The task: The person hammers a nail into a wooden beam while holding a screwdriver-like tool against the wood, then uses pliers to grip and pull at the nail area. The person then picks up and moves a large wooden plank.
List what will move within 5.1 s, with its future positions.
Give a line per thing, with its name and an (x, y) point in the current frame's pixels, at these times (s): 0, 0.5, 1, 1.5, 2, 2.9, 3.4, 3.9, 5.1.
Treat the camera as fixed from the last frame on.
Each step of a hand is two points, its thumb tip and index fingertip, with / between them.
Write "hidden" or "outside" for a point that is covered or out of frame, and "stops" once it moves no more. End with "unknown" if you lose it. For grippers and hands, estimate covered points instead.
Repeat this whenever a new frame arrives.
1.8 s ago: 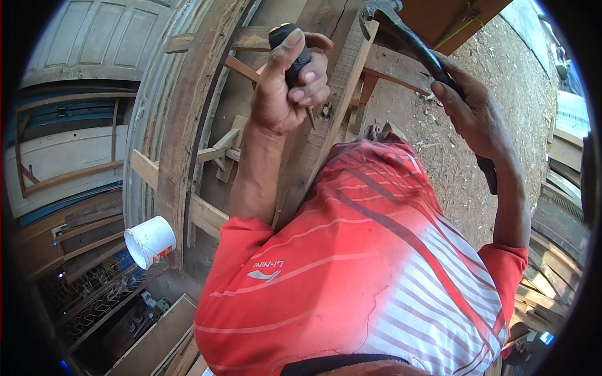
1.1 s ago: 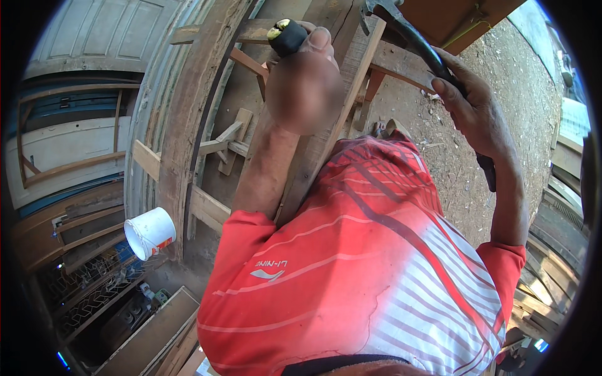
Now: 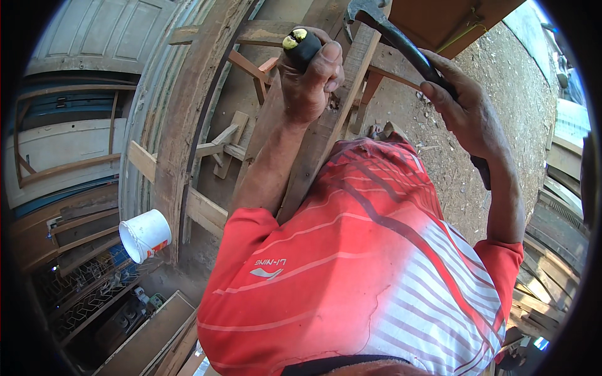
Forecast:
claw hammer with black handle: (423, 66) (393, 90) (408, 73) (415, 53) (422, 54) (425, 76) (423, 83) (431, 72) (397, 90)
black and yellow screwdriver: (303, 52) (316, 80) (329, 62) (327, 55) (330, 36) (293, 63) (286, 69) (310, 65) (326, 83)
left hand: (330, 46)/(330, 44) (352, 74)/(343, 63) (355, 68)/(343, 59) (361, 67)/(343, 61) (365, 47)/(347, 51) (308, 58)/(308, 45) (299, 62)/(284, 46) (340, 73)/(318, 48) (363, 95)/(349, 76)
right hand: (424, 86)/(421, 58) (423, 119)/(409, 59) (436, 105)/(424, 49) (446, 89)/(436, 43) (431, 89)/(425, 51) (430, 102)/(431, 82) (427, 111)/(429, 90) (432, 105)/(435, 72) (438, 125)/(432, 73)

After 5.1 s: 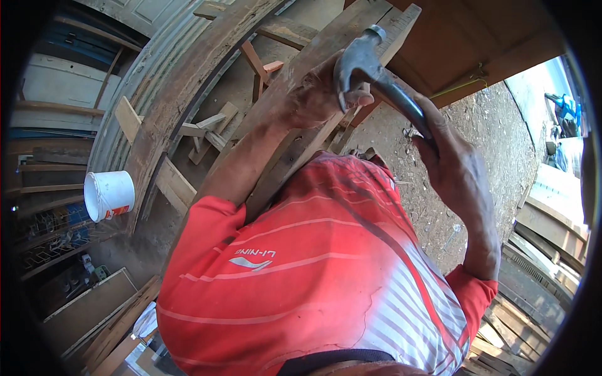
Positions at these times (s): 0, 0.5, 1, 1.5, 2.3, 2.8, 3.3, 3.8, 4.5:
claw hammer with black handle: (403, 102) (376, 82) (377, 85) (376, 87) (413, 109) (400, 117) (424, 106) (417, 85) (357, 56)
black and yellow screwdriver: (339, 83) (331, 52) (315, 68) (318, 67) (334, 86) (337, 80) (348, 82) (350, 82) (320, 69)
left hand: (369, 102)/(360, 83) (355, 53)/(351, 53) (342, 76)/(340, 62) (340, 71)/(340, 63) (365, 102)/(359, 77) (371, 104)/(364, 83) (376, 101)/(362, 86) (375, 107)/(368, 87) (341, 69)/(344, 67)
right hand: (431, 138)/(435, 94) (379, 105)/(386, 81) (377, 107)/(383, 85) (377, 107)/(382, 83) (417, 141)/(435, 98) (415, 155)/(424, 112) (432, 149)/(445, 105) (407, 113)/(414, 82) (348, 72)/(358, 53)

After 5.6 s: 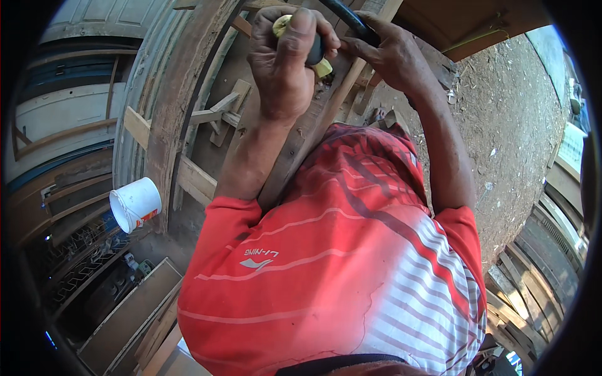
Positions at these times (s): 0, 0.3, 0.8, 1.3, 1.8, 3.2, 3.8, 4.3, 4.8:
claw hammer with black handle: (359, 26) (366, 34) (364, 29) (363, 29) (366, 31) (369, 31) (366, 32) (364, 27) outside
black and yellow screwdriver: (309, 49) (332, 22) (281, 67) (296, 52) (297, 48) (299, 45) (304, 42) (254, 50) (263, 78)
left hand: (303, 24)/(314, 22) outside (227, 58)/(297, 65) (286, 13)/(290, 23) (267, 4)/(287, 15) (283, 8)/(304, 27) (301, 11)/(314, 20) (196, 13)/(239, 17) (278, 83)/(267, 67)
right hand: (345, 45)/(350, 23) (349, 47)/(356, 24) (343, 47)/(352, 23) (343, 46)/(353, 21) (346, 47)/(356, 22) (345, 46)/(358, 24) (346, 49)/(357, 23) (346, 48)/(356, 24) (370, 16)/outside

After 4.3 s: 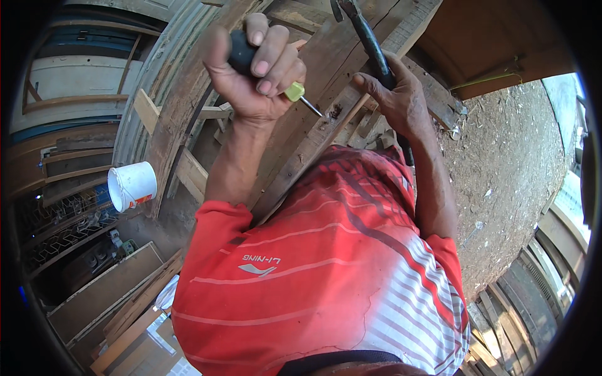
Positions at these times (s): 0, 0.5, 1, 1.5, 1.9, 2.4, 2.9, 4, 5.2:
claw hammer with black handle: (378, 61) (355, 31) (340, 59) (336, 54) (337, 62) stops
black and yellow screwdriver: (268, 73) (275, 92) (261, 190) (218, 243) (208, 215) (153, 217) (166, 207) (266, 125) (269, 104)
long metal pincers: hidden hidden (220, 219) (220, 219) (220, 209) (152, 198) (254, 97) (299, 100) (289, 83)
left hand: (221, 26)/(260, 39) (287, 100)/(280, 82) (262, 178)/(236, 174) (213, 227)/(209, 213) (212, 220)/(201, 206) (158, 213)/(143, 206) (146, 116)/(104, 136) (281, 97)/(257, 102) (283, 77)/(259, 67)
right hand: (356, 79)/(372, 56) (385, 52)/(372, 30) (359, 45)/(346, 42) (353, 30)/(343, 21) (386, 51)/(375, 32) (352, 66)/(339, 47) outside (202, 21)/(232, 56) (209, 16)/(191, 44)

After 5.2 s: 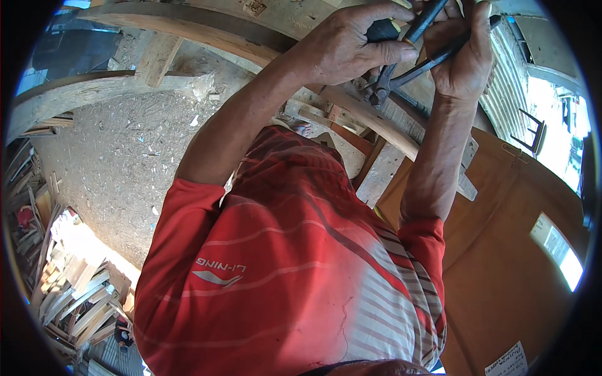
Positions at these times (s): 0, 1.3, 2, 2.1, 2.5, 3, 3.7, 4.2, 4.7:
claw hammer with black handle: (410, 102) (410, 102) (410, 102) (410, 102) (410, 102) (410, 102) (408, 90) (484, 155) (429, 238)
black and yellow screwdriver: (381, 32) (375, 59) (371, 60) (372, 60) (355, 40) outside (323, 7) outside (430, 35)
long metal pincers: (409, 58) (415, 66) (411, 64) (411, 63) (461, 67) (416, 72) (462, 106) stops
left hand: (418, 54)/(424, 30) (389, 88)/(383, 64) (389, 85)/(390, 60) (389, 84)/(390, 59) (380, 54)/(379, 40) outside (325, 24)/(325, 6) (354, 22)/(347, 5) (439, 45)/(448, 49)
right hand: (497, 16)/outside (494, 17)/outside (498, 2)/outside outside (447, 22)/(445, 35) (401, 88)/(412, 81) (409, 109)/(409, 96) (463, 179)/(472, 179) (401, 223)/(403, 212)

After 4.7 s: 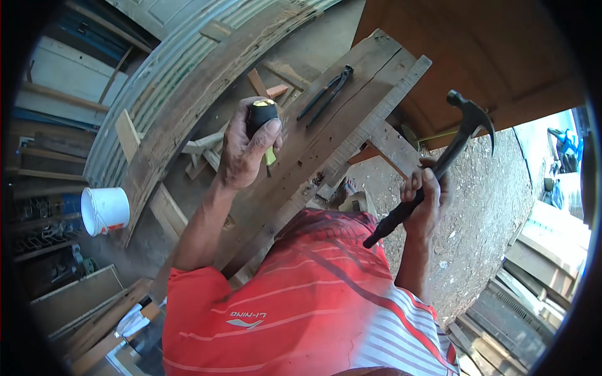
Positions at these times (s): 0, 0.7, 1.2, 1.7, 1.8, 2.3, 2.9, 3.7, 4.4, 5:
claw hammer with black handle: (444, 162) (388, 216) (387, 220) (368, 219) (371, 231) (419, 227) (339, 271) (366, 247) (417, 207) (465, 241)
black and yellow screwdriver: (264, 127) (287, 132) (299, 131) (297, 138) (302, 136) (314, 136) (305, 136) (302, 133) (315, 133) (332, 142)
left hand: (272, 124)/(276, 104) (285, 127)/(311, 118) (313, 133)/(317, 119) (324, 147)/(324, 141) (335, 149)/(330, 143) (344, 150)/(338, 148) (338, 149)/(331, 141) (338, 142)/(328, 143) (336, 138)/(331, 126) (353, 160)/(351, 141)
right hand: (430, 172)/(424, 161) (383, 204)/(383, 199) (383, 208)/(384, 202) (383, 207)/(382, 195) (391, 217)/(397, 192) (429, 226)/(463, 168) (391, 215)/(394, 158) (404, 215)/(421, 146) (423, 203)/(445, 161) (451, 231)/(474, 191)

